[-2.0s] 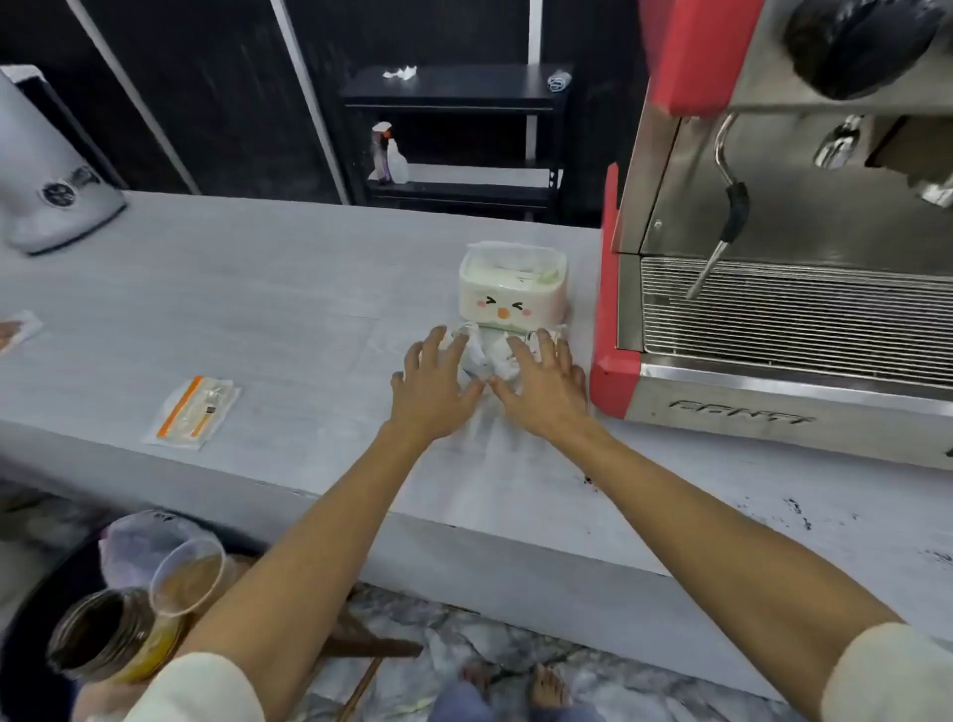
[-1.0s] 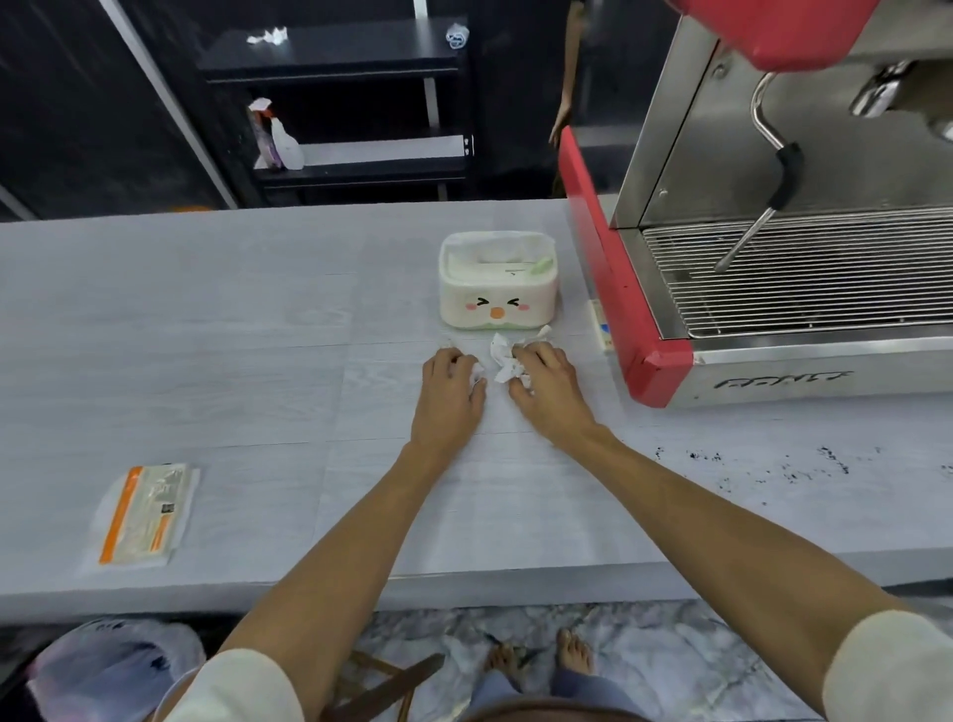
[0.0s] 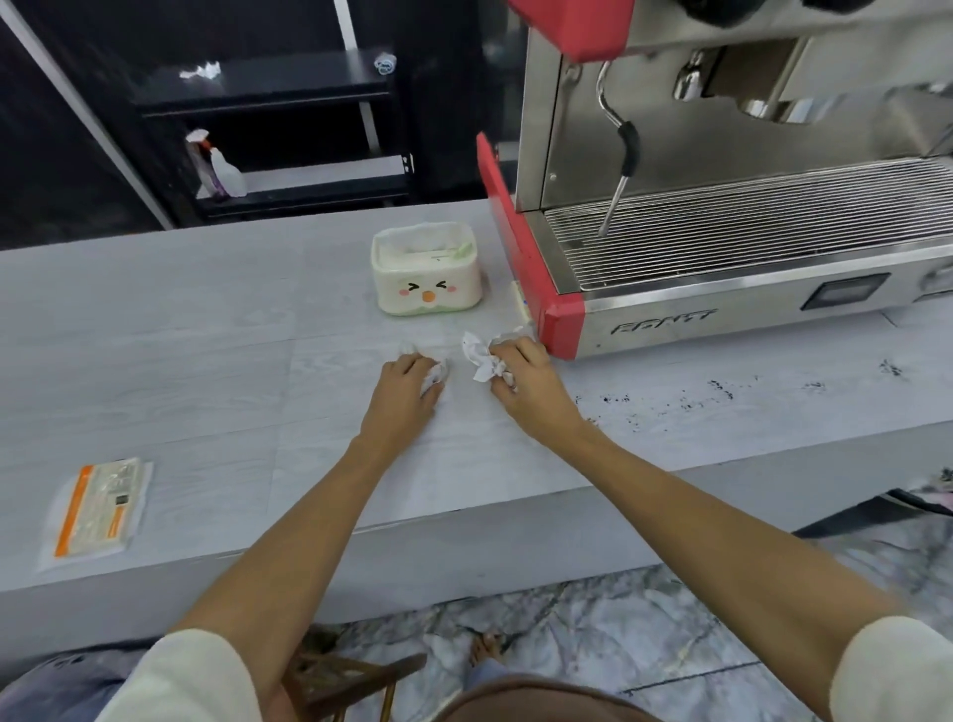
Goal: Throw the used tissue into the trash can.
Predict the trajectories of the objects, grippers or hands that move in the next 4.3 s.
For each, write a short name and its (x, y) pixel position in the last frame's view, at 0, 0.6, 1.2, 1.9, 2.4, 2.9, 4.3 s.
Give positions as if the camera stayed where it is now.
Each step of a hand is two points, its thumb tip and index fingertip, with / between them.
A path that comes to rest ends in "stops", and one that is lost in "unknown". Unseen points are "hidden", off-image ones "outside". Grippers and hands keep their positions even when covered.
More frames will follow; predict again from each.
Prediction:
crumpled white tissue: (432, 374) (554, 420) (807, 371) outside outside outside hidden
crumpled white tissue: (485, 359) (616, 400) (870, 365) outside outside outside hidden
left hand: (434, 385)/(434, 369) (559, 427)/(552, 398) (819, 376)/(810, 354) outside outside outside (943, 431)/(914, 421)
right hand: (500, 378)/(494, 350) (629, 425)/(627, 389) (875, 392)/(887, 362) outside outside outside outside

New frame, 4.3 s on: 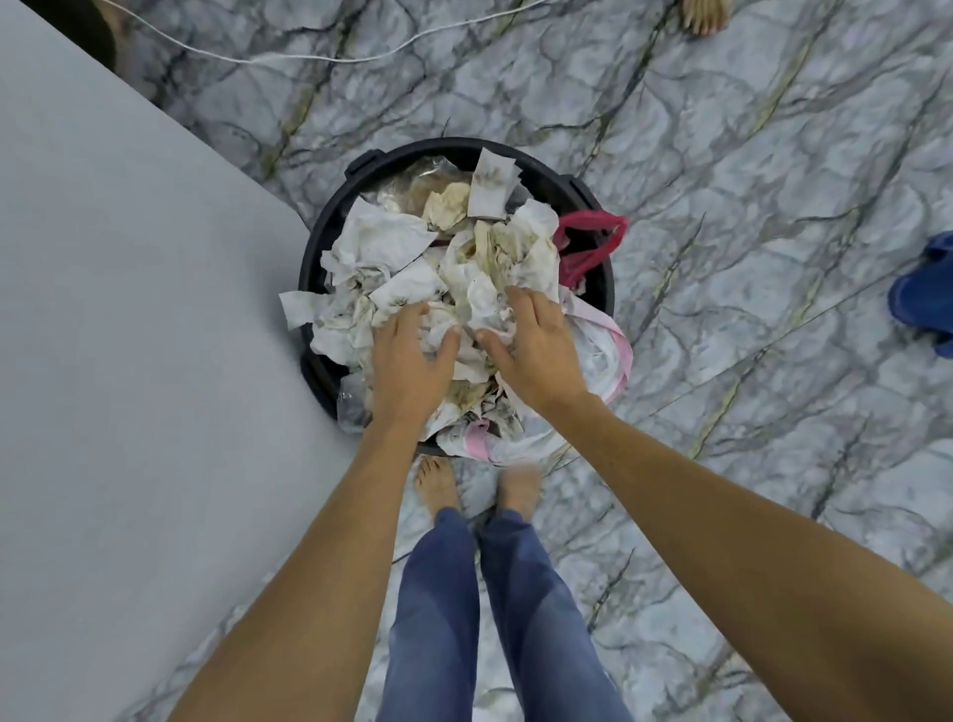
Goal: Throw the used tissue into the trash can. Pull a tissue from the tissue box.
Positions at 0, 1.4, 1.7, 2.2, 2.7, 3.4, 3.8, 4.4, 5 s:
left hand: (454, 329)/(427, 307) (196, 591)/(52, 353) unknown
right hand: (483, 331)/(511, 292) (317, 535)/(444, 164) unknown

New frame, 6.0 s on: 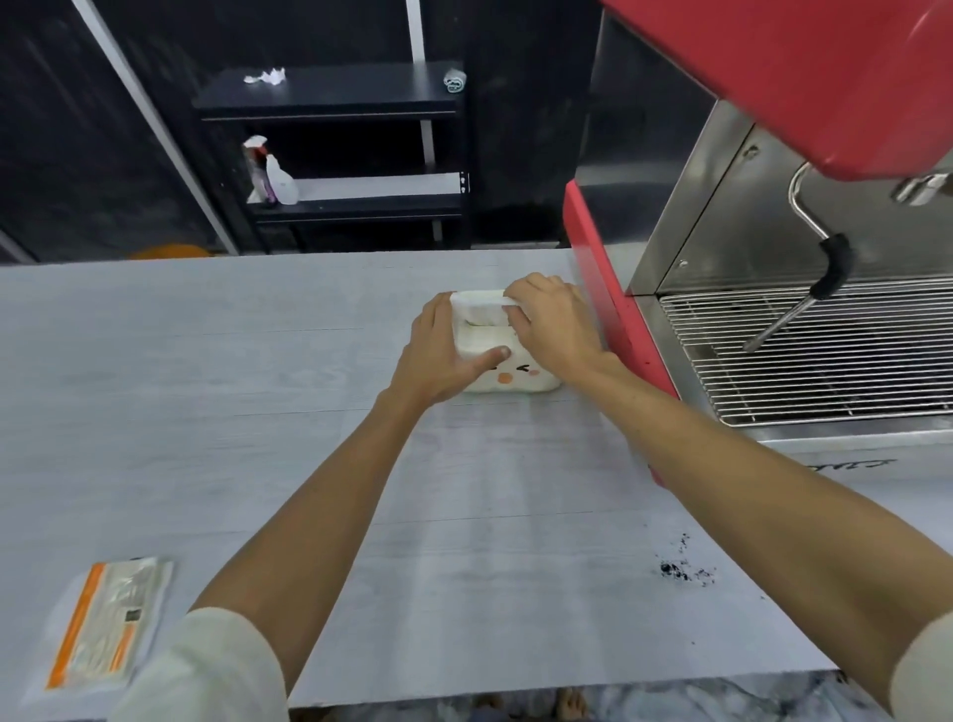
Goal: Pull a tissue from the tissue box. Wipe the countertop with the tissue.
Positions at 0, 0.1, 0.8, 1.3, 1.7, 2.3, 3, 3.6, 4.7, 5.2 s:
flat white tissue sheet: (485, 305) (484, 305) (511, 414) (534, 468) (540, 480) (538, 500) (547, 508) (584, 569) (613, 571) (637, 530)
left hand: (507, 351)/(465, 301) (506, 348)/(464, 305) (515, 437)/(473, 392) (521, 465)/(510, 423) (542, 474)/(511, 429) (521, 485)/(519, 448) (515, 482)/(527, 478) (538, 552)/(545, 516) (572, 555)/(552, 507) (568, 550)/(546, 506)
right hand: (516, 301)/(510, 296) (516, 295)/(512, 292) (543, 410)/(538, 413) (571, 464)/(562, 468) (579, 474)/(571, 467) (574, 478)/(561, 469) (574, 500)/(562, 478) (617, 565)/(603, 531) (598, 631)/(602, 577) (633, 566)/(642, 521)

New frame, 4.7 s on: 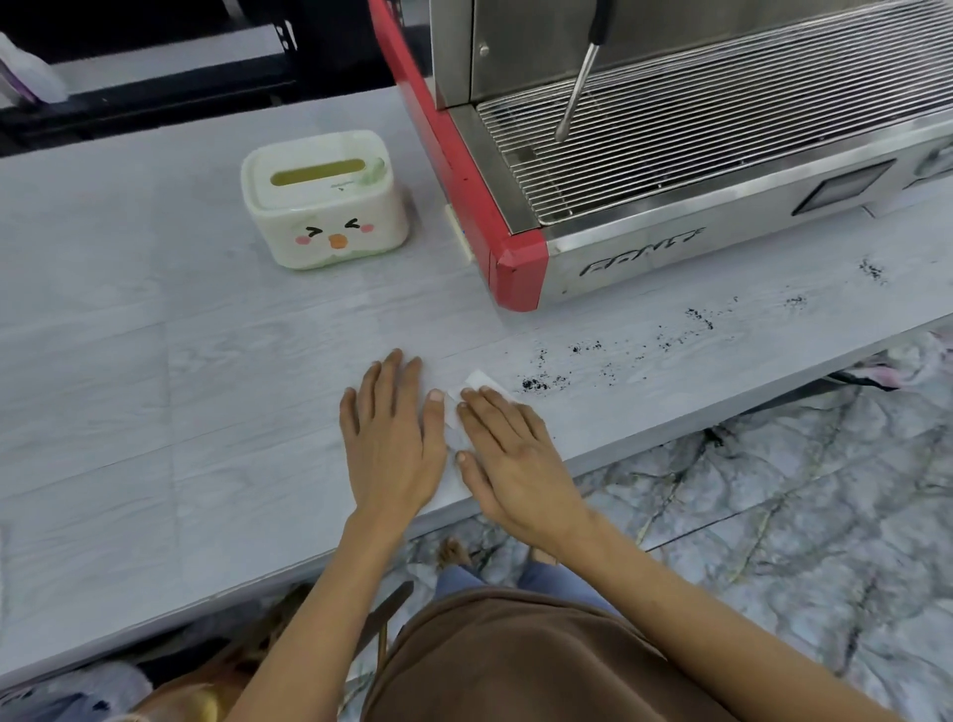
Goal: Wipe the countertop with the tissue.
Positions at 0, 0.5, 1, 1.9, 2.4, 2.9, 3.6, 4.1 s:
flat white tissue sheet: (476, 399) (498, 358) (551, 344) (571, 349) (532, 397) (565, 380) (557, 377) (572, 332)
left hand: (429, 394)/(411, 359) (427, 392)/(406, 360) (466, 389)/(441, 355) (491, 376)/(469, 343) (484, 371)/(470, 341) (505, 367)/(485, 336) (515, 351)/(500, 322) (514, 352)/(497, 323)
right hand: (464, 452)/(467, 407) (494, 390)/(499, 349) (560, 376)/(553, 347) (577, 385)/(577, 348) (552, 432)/(542, 398) (590, 427)/(573, 387) (574, 425)/(557, 385) (567, 365)/(577, 326)

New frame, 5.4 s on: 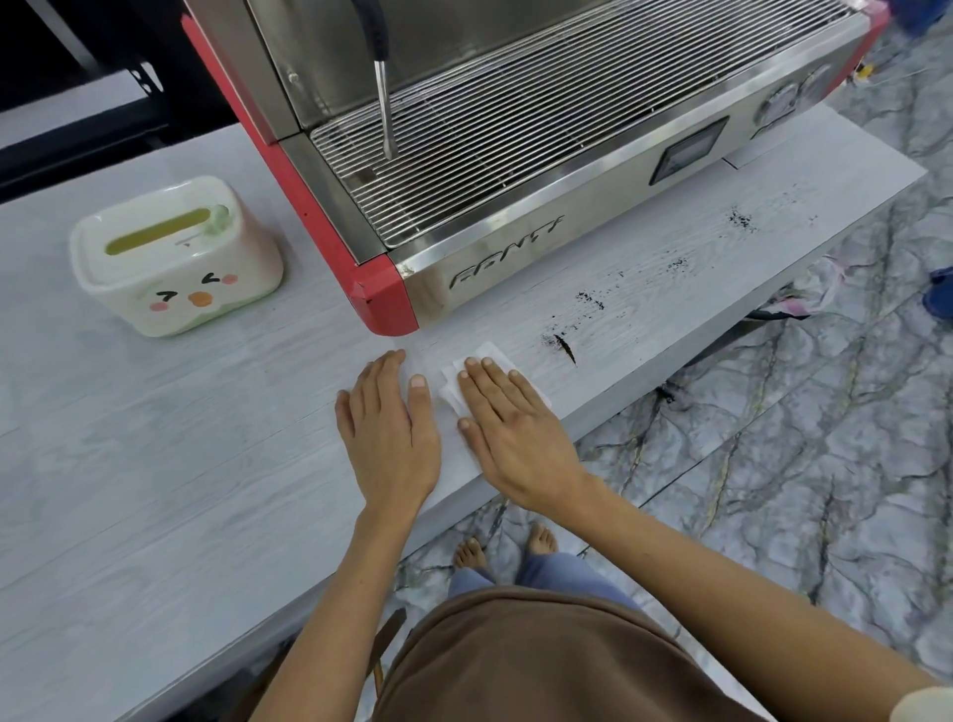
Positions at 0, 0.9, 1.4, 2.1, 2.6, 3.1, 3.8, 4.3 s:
flat white tissue sheet: (476, 377) (549, 330) (543, 334) (545, 321) (588, 300) (540, 330) (605, 283) (564, 326)
left hand: (410, 381)/(396, 352) (508, 372)/(470, 331) (503, 367)/(468, 330) (491, 362)/(455, 328) (492, 361)/(459, 330) (496, 345)/(470, 319) (506, 349)/(480, 321) (531, 345)/(505, 317)
right hand: (467, 416)/(471, 371) (545, 364)/(541, 327) (565, 360)/(545, 328) (558, 365)/(546, 324) (614, 337)/(586, 299) (563, 372)/(542, 332) (625, 315)/(607, 289) (578, 371)/(563, 332)

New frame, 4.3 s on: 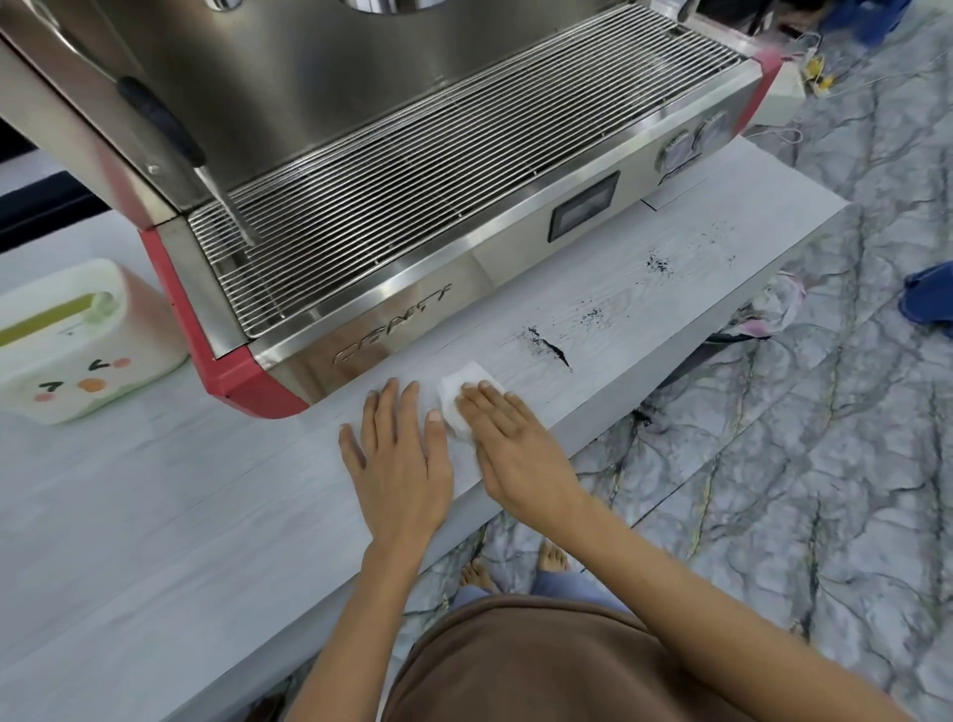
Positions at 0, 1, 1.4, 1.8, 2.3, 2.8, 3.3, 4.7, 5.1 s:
flat white tissue sheet: (468, 392) (547, 323) (499, 360) (522, 319) (581, 307) (528, 356) (561, 327) (564, 335) (562, 307)
left hand: (427, 417)/(409, 384) (469, 411)/(438, 375) (472, 379)/(450, 348) (472, 376)/(448, 349) (474, 376)/(446, 349) (486, 370)/(460, 345) (495, 376)/(468, 350) (526, 347)/(498, 322) (528, 349)/(500, 326)
right hand: (484, 438)/(468, 397) (561, 353)/(545, 325) (512, 403)/(494, 369) (534, 359)/(520, 318) (594, 345)/(578, 308) (549, 400)/(528, 362) (568, 374)/(556, 333) (565, 378)/(555, 334) (553, 332)/(554, 295)

